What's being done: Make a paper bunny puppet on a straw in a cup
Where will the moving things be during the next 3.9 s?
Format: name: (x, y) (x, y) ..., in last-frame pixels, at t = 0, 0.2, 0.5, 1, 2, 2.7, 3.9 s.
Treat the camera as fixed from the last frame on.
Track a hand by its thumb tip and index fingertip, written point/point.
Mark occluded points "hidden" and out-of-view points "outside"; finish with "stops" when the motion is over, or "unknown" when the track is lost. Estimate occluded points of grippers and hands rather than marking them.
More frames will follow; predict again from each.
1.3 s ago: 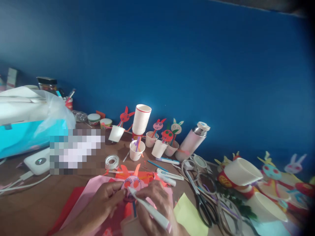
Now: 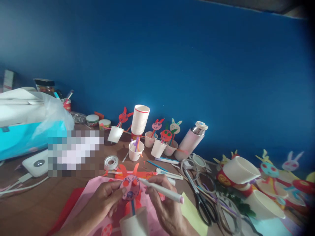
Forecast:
white marker with pink end: (161, 190) (161, 191) (158, 193) (159, 192) (158, 196) (153, 208) (144, 225)
pink marker cap: hidden hidden hidden hidden (113, 181) (122, 195) (111, 226)
left hand: (130, 187)/(121, 201) (130, 187)/(121, 201) (130, 186)/(122, 200) (130, 186)/(124, 198) (121, 182)/(127, 182) (121, 197)/(131, 189) (124, 233)/outside
right hand: (151, 188)/(147, 186) (150, 189)/(146, 190) (147, 190)/(144, 189) (148, 188)/(145, 187) (158, 195)/(146, 188) (146, 206)/(143, 206) (140, 224)/(136, 218)

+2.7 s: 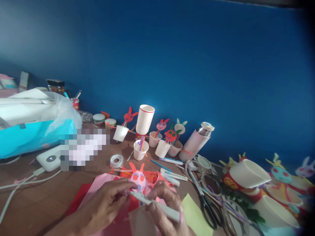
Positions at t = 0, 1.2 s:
white marker with pink end: (158, 206) (150, 222)
pink marker cap: (128, 192) (118, 221)
left hand: (127, 194)/(136, 186) (130, 228)/(134, 235)
right hand: (152, 204)/(149, 204) (146, 221)/(142, 215)

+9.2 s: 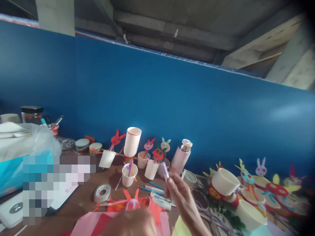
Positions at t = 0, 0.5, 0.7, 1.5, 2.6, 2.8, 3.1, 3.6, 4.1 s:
pink paper bunny puppet on a straw in a cup: (132, 205) (132, 205) (132, 205) (132, 205) (136, 221) (135, 222) (134, 225) (132, 226) (130, 213)
white marker with purple end: (166, 174) (139, 188) (139, 188) (154, 180) (158, 199) (151, 199) (149, 202) (149, 206) (152, 204)
purple marker cap: (164, 167) (134, 181) (137, 183) (114, 180) hidden hidden (118, 218) (118, 218) hidden
left hand: (134, 176)/(142, 189) (142, 184)/(144, 186) (144, 185)/(147, 189) (121, 183)/(120, 191) (136, 206)/(134, 216) (134, 206)/(133, 216) (132, 209)/(133, 217) (132, 213)/(134, 219) (131, 210)/(130, 221)
right hand: (167, 178)/(163, 180) (139, 193)/(135, 199) (140, 193)/(134, 193) (152, 182)/(147, 184) (156, 192)/(146, 201) (149, 195)/(144, 201) (140, 200)/(140, 205) (139, 205)/(139, 209) (140, 201)/(142, 204)

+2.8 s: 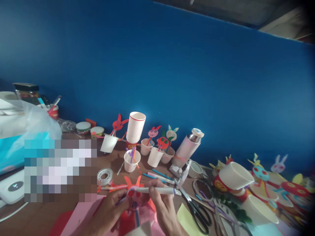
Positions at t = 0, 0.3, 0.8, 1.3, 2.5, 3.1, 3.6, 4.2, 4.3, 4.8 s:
pink paper bunny puppet on a straw in a cup: (136, 214) (136, 216) (135, 219) (133, 206) (136, 220) stops
white marker with purple end: (155, 191) (152, 193) (152, 197) (155, 195) (153, 202) (150, 207) stops
purple marker cap: hidden (119, 204) (118, 206) hidden (119, 209) stops
left hand: (136, 195)/(134, 203) (133, 197)/(135, 204) (133, 202)/(135, 207) (132, 199)/(131, 209) (132, 207)/(133, 212) (132, 207)/(131, 215) stops
right hand: (152, 187)/(147, 192) (143, 191)/(142, 195) (141, 196)/(141, 200) (142, 191)/(144, 194) (140, 200)/(138, 203) (137, 204)/(136, 208) stops

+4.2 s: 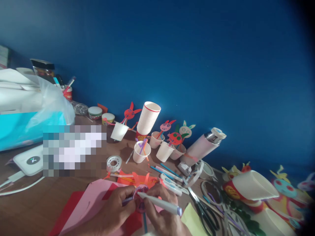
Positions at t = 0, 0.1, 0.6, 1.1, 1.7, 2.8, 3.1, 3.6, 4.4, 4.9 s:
white marker with purple end: (160, 203) (160, 203) (162, 201) (162, 201) (163, 202) (163, 201) (164, 201) (164, 201) (169, 198) (173, 193)
right hand: (147, 198)/(145, 203) (147, 198)/(145, 203) (148, 196)/(146, 202) (149, 196)/(147, 201) (149, 198)/(147, 201) (151, 196)/(150, 200) (150, 196)/(148, 200) (151, 197)/(149, 201) (156, 193)/(156, 195) (160, 189)/(160, 192)

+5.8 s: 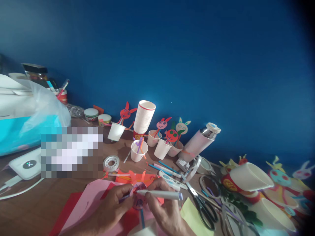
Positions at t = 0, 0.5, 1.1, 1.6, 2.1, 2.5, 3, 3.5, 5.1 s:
left hand: (139, 196)/(143, 199) (138, 195)/(138, 203) (138, 196)/(138, 203) (139, 195)/(138, 204) (138, 196)/(139, 202) (138, 195)/(138, 202) (138, 196)/(138, 203) (139, 196)/(138, 205) (137, 191)/(132, 197)

